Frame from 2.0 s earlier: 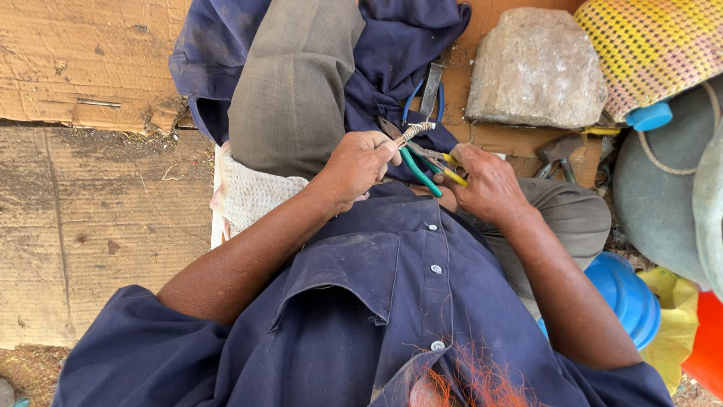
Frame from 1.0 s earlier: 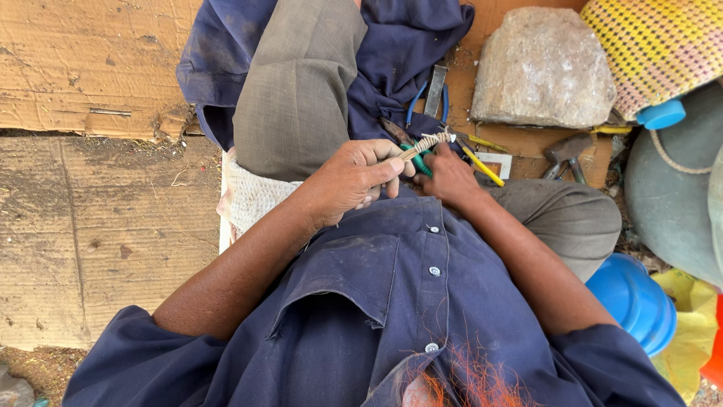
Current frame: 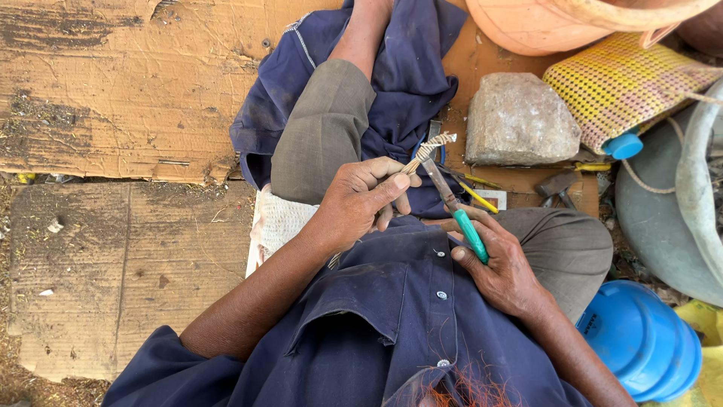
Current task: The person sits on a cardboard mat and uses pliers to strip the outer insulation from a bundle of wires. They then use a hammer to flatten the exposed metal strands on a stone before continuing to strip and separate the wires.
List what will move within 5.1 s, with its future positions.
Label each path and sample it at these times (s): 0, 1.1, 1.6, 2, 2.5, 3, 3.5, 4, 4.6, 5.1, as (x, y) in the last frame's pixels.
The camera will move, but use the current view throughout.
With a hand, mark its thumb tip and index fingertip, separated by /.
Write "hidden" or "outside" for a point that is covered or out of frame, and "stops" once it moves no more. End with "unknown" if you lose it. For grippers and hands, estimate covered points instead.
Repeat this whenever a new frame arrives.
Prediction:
beige wire bundle with coiled end: (411, 166) (409, 160) (406, 149) (409, 149) (412, 143) (396, 179) (385, 231) (379, 253) (380, 214) (395, 185)
green-handled pliers: (455, 209) (439, 202) (433, 194) (419, 190) (434, 159) (431, 144) (441, 200) (439, 233) (423, 219) (422, 207)
left hand: (404, 178)/(417, 183) (407, 169)/(418, 185) (408, 158)/(405, 172) (406, 162)/(396, 163) (389, 160)/(394, 149) (385, 184)/(375, 189) (371, 233)/(365, 247) (360, 252)/(355, 267) (372, 215)/(385, 247) (397, 190)/(397, 209)
right hand: (451, 253)/(445, 226) (440, 243)/(440, 219) (442, 236)/(448, 227) (440, 240)/(454, 247) (476, 209)/(483, 221) (492, 212)/(479, 181) (514, 252)/(478, 227) (500, 296)/(485, 265) (478, 282)/(469, 268) (468, 270)/(466, 264)

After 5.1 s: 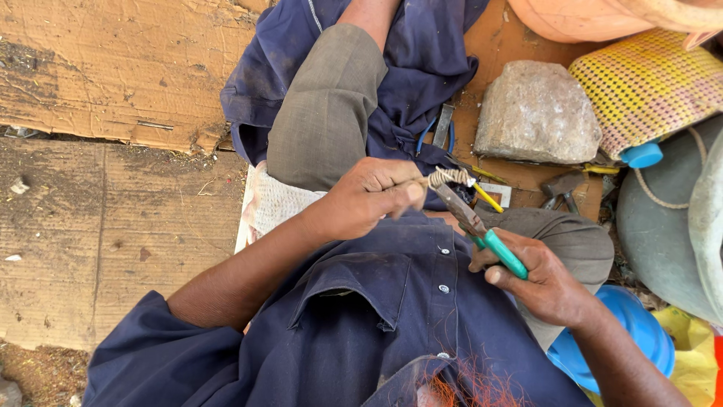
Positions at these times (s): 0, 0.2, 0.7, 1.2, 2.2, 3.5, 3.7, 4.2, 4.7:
beige wire bundle with coiled end: (420, 182) (428, 154) (429, 179) (411, 190) (424, 172) (419, 133) (426, 151) (411, 135) (414, 140)
green-handled pliers: (481, 232) (478, 218) (510, 181) (476, 181) (500, 157) (500, 220) (533, 200) (473, 202) (489, 202)
left hand: (423, 189)/(418, 208) (428, 164)/(420, 162) (406, 197)/(410, 185) (406, 203)/(391, 194) (423, 183)/(408, 179) (419, 141)/(406, 141) (423, 159)/(410, 157) (412, 143)/(398, 143) (420, 148)/(404, 155)
right hand: (484, 278)/(479, 270) (468, 269)/(473, 269) (571, 223)/(548, 193) (507, 224)/(509, 198) (550, 196)/(533, 176) (518, 264)/(512, 258) (557, 248)/(552, 228) (501, 238)/(489, 225) (489, 235)/(498, 224)

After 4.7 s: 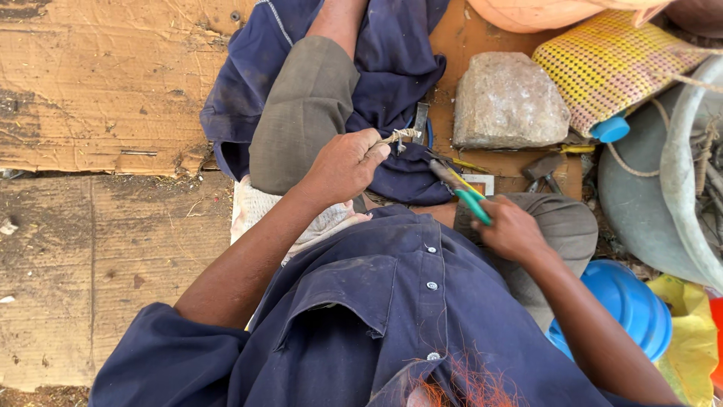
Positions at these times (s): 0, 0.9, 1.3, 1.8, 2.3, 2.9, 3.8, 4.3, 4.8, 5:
beige wire bundle with coiled end: (384, 141) (407, 159) (412, 169) (410, 163) (406, 167) (404, 173) (401, 185) (404, 190) (409, 168) (409, 159)
left hand: (390, 148)/(377, 157) (405, 168)/(405, 181) (411, 173)/(427, 160) (407, 164)/(423, 159) (407, 171)/(415, 159) (407, 177)/(400, 178) (407, 174)/(422, 182) (406, 187)/(419, 185) (409, 181)/(412, 171) (403, 174)/(408, 167)
right hand: (473, 226)/(481, 214) (427, 172)/(413, 182) (434, 177)/(425, 192) (425, 167)/(420, 183) (418, 182)/(413, 198) (421, 188)/(420, 200) (416, 185)/(413, 189) (415, 198)/(408, 203) (412, 206)/(406, 227) (417, 193)/(407, 206)

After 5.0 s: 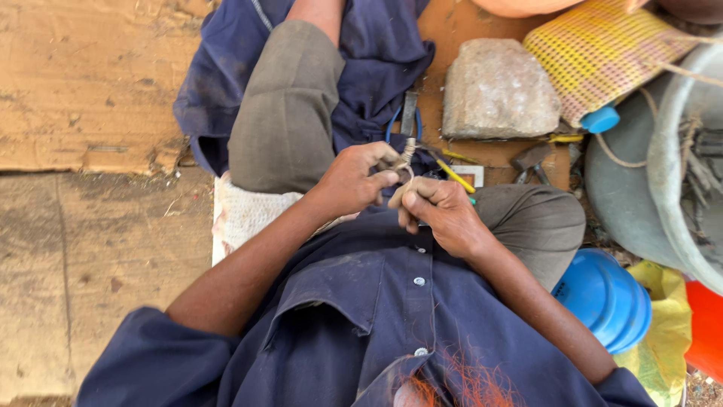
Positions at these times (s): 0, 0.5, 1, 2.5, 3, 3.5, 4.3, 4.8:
beige wire bundle with coiled end: (401, 162) (381, 156) (380, 158) (385, 173) (387, 167) (397, 159) (400, 170) (401, 192)
green-handled pliers: (469, 219) (469, 219) (422, 186) (433, 193) (422, 195) (489, 257) (479, 252) (515, 194)
yellow-handled wire cutters: (445, 167) (445, 167) (445, 167) (459, 162) (452, 185) stops
left hand: (394, 177)/(400, 169) (384, 171)/(391, 160) (384, 171)/(389, 156) (382, 177)/(384, 186) (385, 172)/(382, 187) (392, 172)/(391, 156) (399, 174)/(388, 177) (395, 196)/(384, 215)
right hand: (410, 198)/(400, 211) (537, 35)/(525, 52) (420, 203)/(436, 184) (440, 170)/(458, 152) (427, 210)/(437, 203) (473, 264)/(451, 253) (447, 251)/(452, 251) (538, 184)/(525, 170)

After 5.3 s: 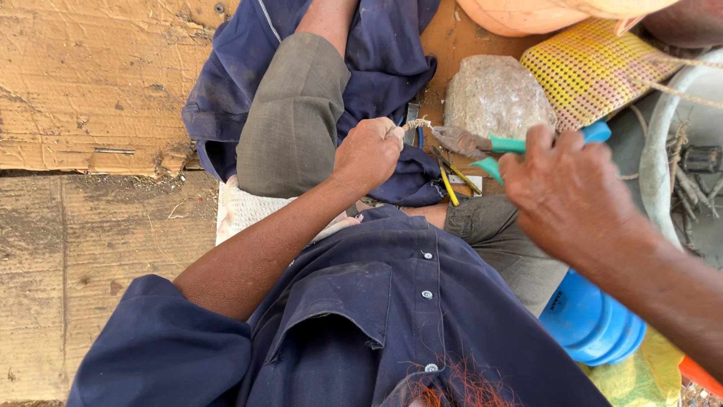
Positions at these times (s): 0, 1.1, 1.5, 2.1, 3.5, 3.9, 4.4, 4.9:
beige wire bundle with coiled end: (401, 129) (370, 137) (385, 182) (358, 155) (343, 144) (313, 114) (370, 138) (361, 142)
green-handled pliers: (488, 148) (464, 203) (460, 160) (456, 211) (455, 248) (447, 205) (415, 201) (415, 201)
yellow-handled wire cutters: (447, 174) (447, 174) (447, 174) (447, 174) (447, 174) (447, 174) (447, 170) (462, 150)
wavy wire strand: hidden (404, 142) (407, 149) (397, 162) (378, 181) (362, 134) (408, 168) (415, 164)
left hand: (400, 132)/(392, 145) (370, 137)/(371, 158) (380, 181)/(375, 200) (350, 154)/(351, 177) (337, 145)/(344, 164) (309, 115)/(318, 133) (360, 142)/(367, 150) (357, 150)/(365, 148)
right hand: (531, 179)/(537, 168) (488, 241)/(482, 226) (487, 193)/(482, 184) (477, 237)/(481, 234) (471, 279)/(465, 259) (450, 235)/(453, 223) (427, 199)/(453, 175) (469, 176)/(458, 171)

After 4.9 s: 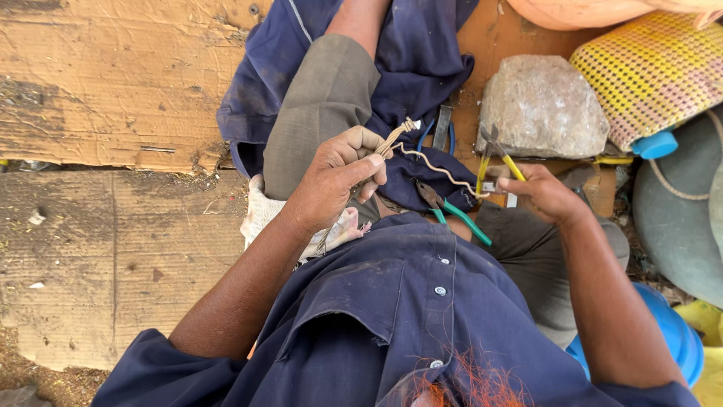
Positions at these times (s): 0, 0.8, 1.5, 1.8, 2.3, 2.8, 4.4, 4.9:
beige wire bundle with coiled end: (383, 148) (398, 150) (414, 160) (419, 161) (416, 144) (394, 143) (394, 152) (428, 158)
yellow-handled wire cutters: (496, 156) (427, 207) (440, 199) stops
wavy wire strand: (439, 171) (454, 154) (462, 173) (465, 174) (565, 183) hidden hidden hidden
left hand: (378, 156)/(387, 154) (397, 164)/(400, 158) (412, 170)/(416, 169) (416, 168)/(421, 168) (407, 154)/(414, 153) (393, 149)/(398, 147) (390, 168)/(400, 149) (422, 170)/(430, 158)
right hand: (504, 183)/(493, 177) (420, 227)/(420, 216) (427, 220)/(423, 213) (425, 223)/(431, 212) (436, 223)/(432, 216) (473, 194)/(487, 180) (649, 46)/(653, 44) (516, 156)/(508, 152)

